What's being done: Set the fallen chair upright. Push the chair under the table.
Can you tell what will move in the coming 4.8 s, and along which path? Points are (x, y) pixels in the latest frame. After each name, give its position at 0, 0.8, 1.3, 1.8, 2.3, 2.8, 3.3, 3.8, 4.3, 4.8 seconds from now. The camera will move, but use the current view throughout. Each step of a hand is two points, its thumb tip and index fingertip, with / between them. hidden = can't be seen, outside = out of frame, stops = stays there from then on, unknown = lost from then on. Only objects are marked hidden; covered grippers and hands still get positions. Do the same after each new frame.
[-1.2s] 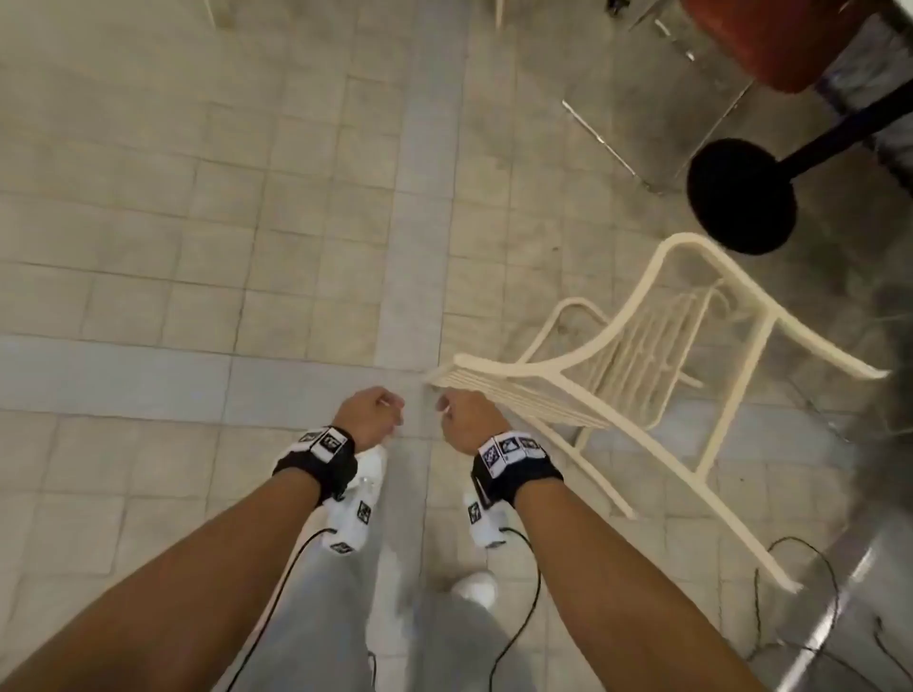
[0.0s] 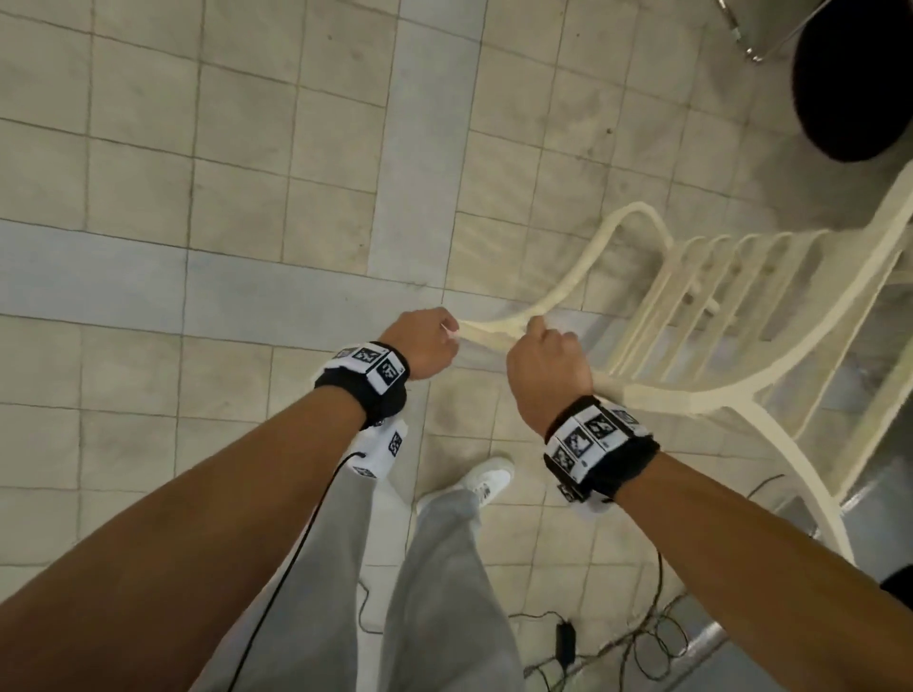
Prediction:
cream slatted plastic armchair: (699, 328) (839, 445) outside outside outside outside outside outside outside outside
left hand: (456, 342)/(455, 330) (530, 406)/(526, 386) (607, 507)/(614, 452) (616, 481)/(632, 462) (714, 533)/(692, 515) (705, 563)/(691, 535) (745, 609)/(732, 536) (831, 557)/(834, 489) (413, 545)/(387, 544) (542, 326)/(525, 328)
right hand: (535, 374)/(538, 363) (675, 501)/(663, 491) outside outside outside outside (796, 664)/(793, 649) (860, 600)/(848, 582) outside/(905, 522) outside

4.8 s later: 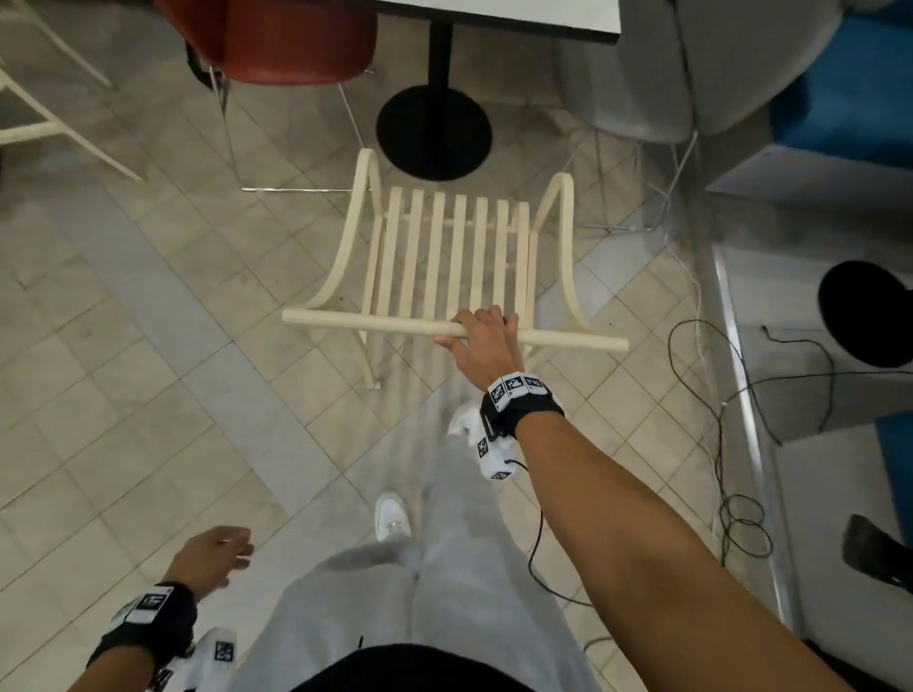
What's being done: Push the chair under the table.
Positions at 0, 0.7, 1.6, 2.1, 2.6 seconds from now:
cream slatted plastic armchair: (452, 264) (460, 158) (441, 97) (448, 93) (441, 95)
left hand: (247, 539)/(253, 540) (289, 409)/(290, 418) (286, 294)/(290, 301) (365, 148)/(359, 137) (345, 147)/(341, 141)
right hand: (437, 332)/(460, 331) (450, 225)/(466, 229) (442, 156)/(455, 154) (552, 176)/(558, 165) (539, 176)/(542, 167)

